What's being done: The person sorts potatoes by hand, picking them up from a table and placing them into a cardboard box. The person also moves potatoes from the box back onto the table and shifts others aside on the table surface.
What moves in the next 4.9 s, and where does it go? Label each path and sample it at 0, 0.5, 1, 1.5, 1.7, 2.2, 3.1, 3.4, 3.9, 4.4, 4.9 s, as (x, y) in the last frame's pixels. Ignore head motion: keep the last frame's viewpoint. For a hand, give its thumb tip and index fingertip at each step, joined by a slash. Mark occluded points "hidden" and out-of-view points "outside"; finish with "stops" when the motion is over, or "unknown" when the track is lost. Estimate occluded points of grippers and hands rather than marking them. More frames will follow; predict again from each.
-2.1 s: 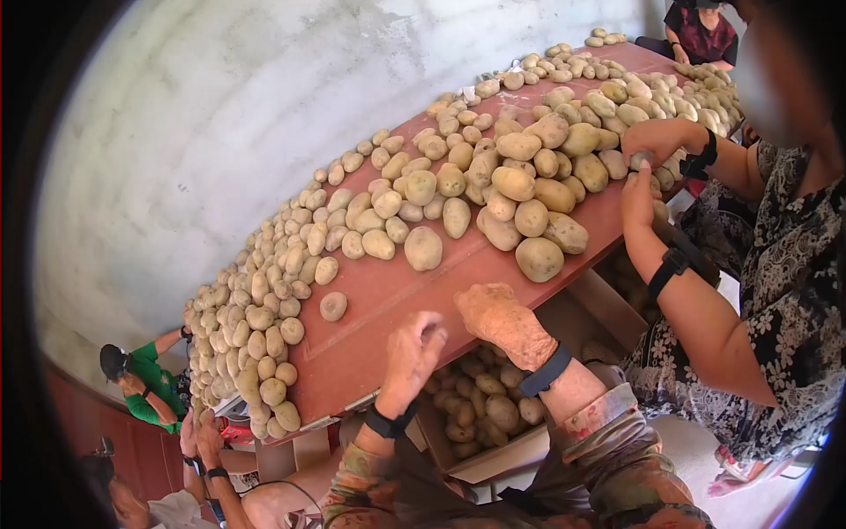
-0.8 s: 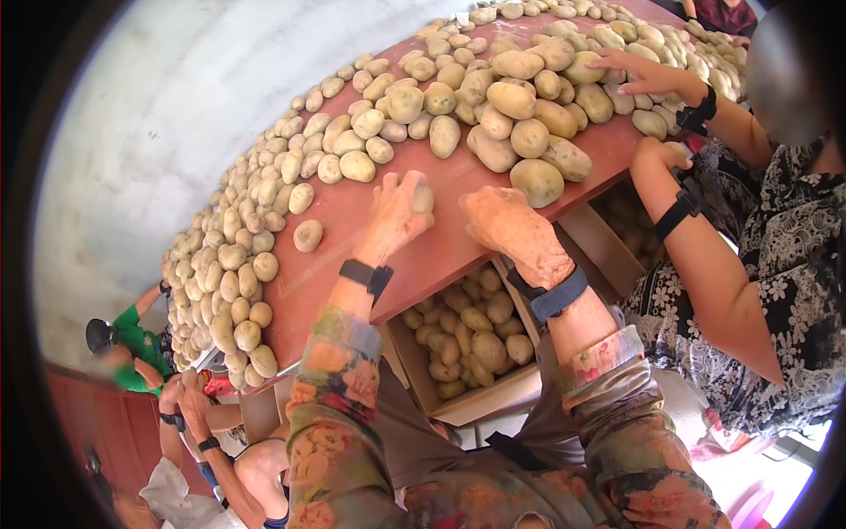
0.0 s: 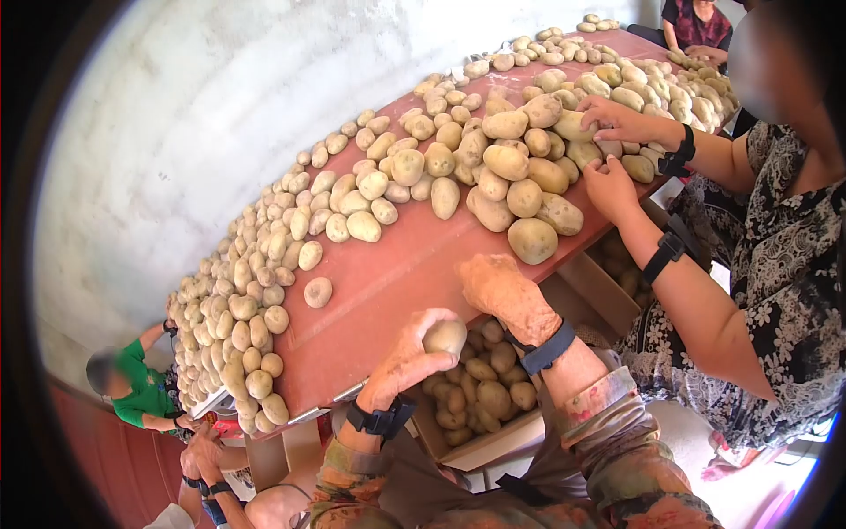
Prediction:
round tan potato: (446, 339) (461, 365) (483, 344) stops
oblong tan potato: (446, 197) (446, 197) (446, 197) (446, 197) (446, 197) (446, 197) (446, 197) (446, 197) (446, 197) (440, 231) (436, 238)
large pale potato: (407, 167) (407, 167) (407, 167) (407, 167) (407, 167) (407, 166) hidden hidden hidden (417, 193) (406, 216)
yellowish oval potato: (439, 160) (439, 160) (439, 160) (439, 160) (439, 160) (439, 160) (439, 160) (439, 159) (443, 165) (444, 189) (439, 200)
left hand: (454, 359)/(453, 318) (466, 386)/(477, 351) (446, 318)/(444, 298) (417, 218)/(409, 197) (417, 205)/(412, 185) (431, 187)/(417, 154) (447, 174)/(435, 146) (447, 172)/(433, 146) (453, 181)/(441, 152) (449, 207)/(447, 177) (449, 267)/(448, 224)

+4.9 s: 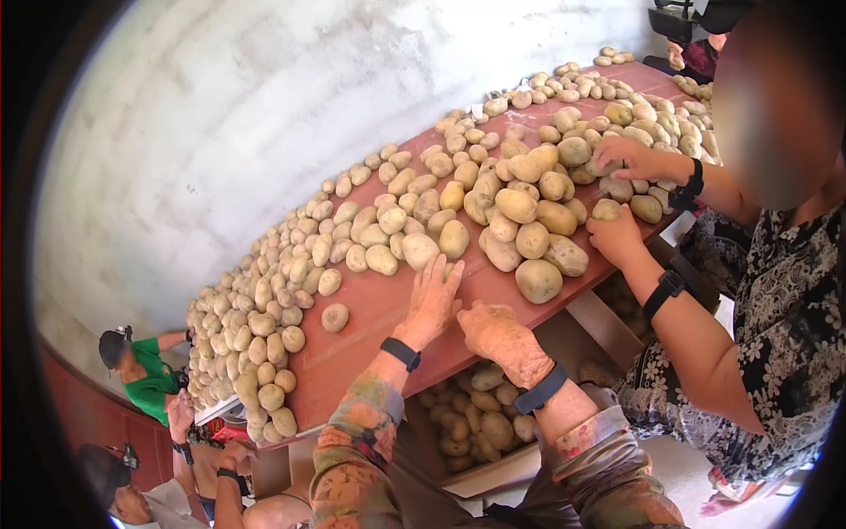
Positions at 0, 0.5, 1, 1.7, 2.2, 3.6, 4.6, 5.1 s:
oblong tan potato: (448, 274) (445, 281) (447, 283) (476, 395) hidden hidden hidden hidden
large pale potato: (420, 251) (420, 251) (420, 251) (420, 251) (420, 251) (420, 251) (426, 273) (423, 290)
left hand: (459, 302)/(460, 262) (444, 308)/(434, 269) (452, 300)/(440, 271) (490, 409)/(479, 376) (481, 380)/(476, 371) (421, 276)/(403, 252) (435, 285)/(431, 259) (433, 314)/(426, 271)
right hand: (472, 330)/(468, 322) (471, 329)/(469, 326) (482, 322)/(480, 318) (485, 314)/(483, 314) (480, 323)/(481, 314) (479, 317)/(477, 317) (477, 318)/(474, 319) (480, 324)/(478, 321)

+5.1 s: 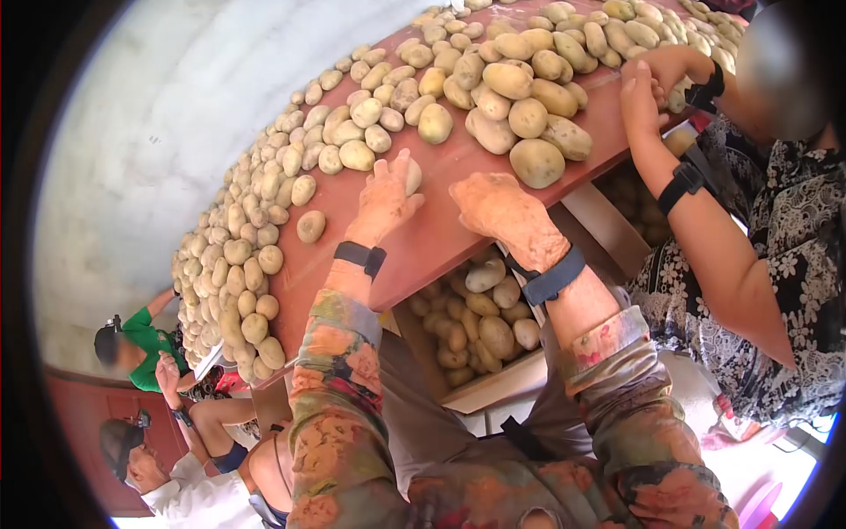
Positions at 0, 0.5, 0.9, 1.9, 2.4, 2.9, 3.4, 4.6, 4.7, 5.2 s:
large pale potato: (404, 177) (403, 184) (452, 270) hidden hidden hidden hidden hidden hidden hidden
yellowish oval potato: (435, 123) (435, 123) (435, 123) (435, 123) (435, 123) (435, 123) (435, 116) (447, 119) (448, 120) (453, 151)
small pear-shaped potato: (419, 110) (419, 110) (419, 110) (419, 110) (419, 110) (419, 110) (419, 110) (426, 104) (427, 105) (436, 134)
left hand: (417, 202)/(406, 154) (419, 210)/(394, 162) (469, 293)/(447, 242) (479, 278)/(485, 266) (436, 213)/(444, 208) (426, 148)/(401, 121) (443, 128)/(421, 94) (458, 140)/(439, 112) (461, 139)/(440, 114) (464, 175)/(448, 142)
right hand: (471, 206)/(469, 204) (471, 198)/(470, 203) (475, 201)/(473, 203) (475, 209)/(473, 202) (475, 206)/(474, 199) (472, 205)/(470, 204) (469, 210)/(462, 208) (459, 215)/(455, 216) stops

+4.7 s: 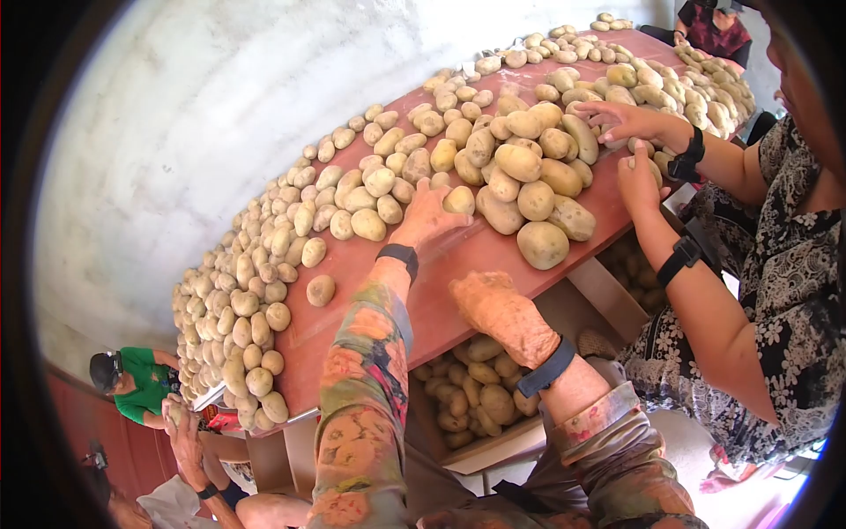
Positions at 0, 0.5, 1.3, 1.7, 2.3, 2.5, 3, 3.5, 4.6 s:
yellowish oval potato: (459, 202) (464, 235) (447, 249) (437, 290) (423, 306) (410, 329) (462, 418) (452, 408) hidden
small pear-shaped potato: (439, 184) (448, 216) (422, 243) (409, 276) (409, 286) stops
left hand: (471, 223)/(451, 195) (473, 260)/(459, 224) (463, 265)/(433, 241) (454, 303)/(425, 280) (435, 319)/(414, 296) (424, 341)/(406, 321) (472, 421)/(459, 407) (448, 395)/(437, 375) (357, 377)/(367, 364)
right hand: (468, 300)/(464, 300) (468, 302)/(466, 304) (481, 289)/(475, 279) (476, 283)/(473, 276) (478, 286)/(474, 282) (478, 288)/(474, 279) (480, 291)/(476, 282) (481, 293)/(477, 283) (465, 297)/(459, 289)

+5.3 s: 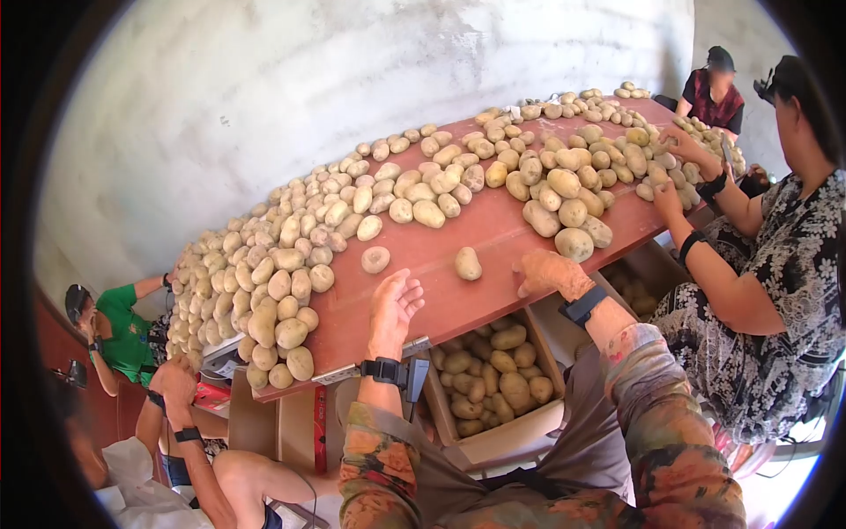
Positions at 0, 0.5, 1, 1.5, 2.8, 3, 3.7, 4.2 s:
left hand: (401, 275)/(408, 270) (391, 273)/(399, 266) (380, 273)/(389, 265) (383, 269)/(392, 262) (366, 270)/(374, 265) (372, 272)/(377, 262) (383, 262)/(390, 255) (386, 264)/(394, 258)
right hand: (526, 292)/(522, 272) (536, 297)/(517, 269) (541, 297)/(519, 269) (538, 300)/(520, 271) (541, 305)/(526, 271) (514, 290)/(509, 255) (471, 280)/(461, 266) (499, 325)/(485, 311)

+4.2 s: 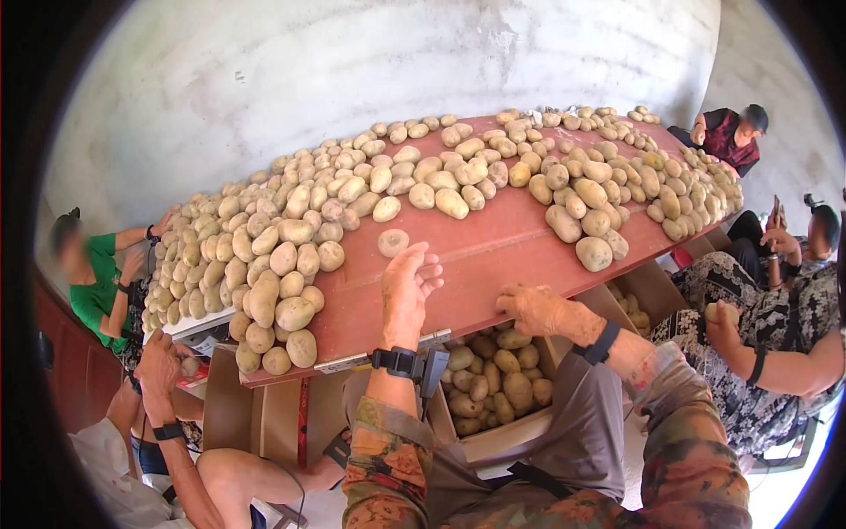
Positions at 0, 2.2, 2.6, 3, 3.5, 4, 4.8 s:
left hand: (418, 252)/(424, 246) (536, 339)/(535, 328) (600, 413)/(601, 404) (607, 423)/(613, 417) (584, 373)/(582, 346) (596, 365)/(601, 368) (566, 369)/(564, 364)
right hand: (519, 326)/(506, 310) (547, 329)/(537, 308) (422, 271)/(419, 259) (454, 261)/(451, 251) (416, 268)/(408, 251) (458, 216)/(455, 206) (495, 234)/(492, 229)

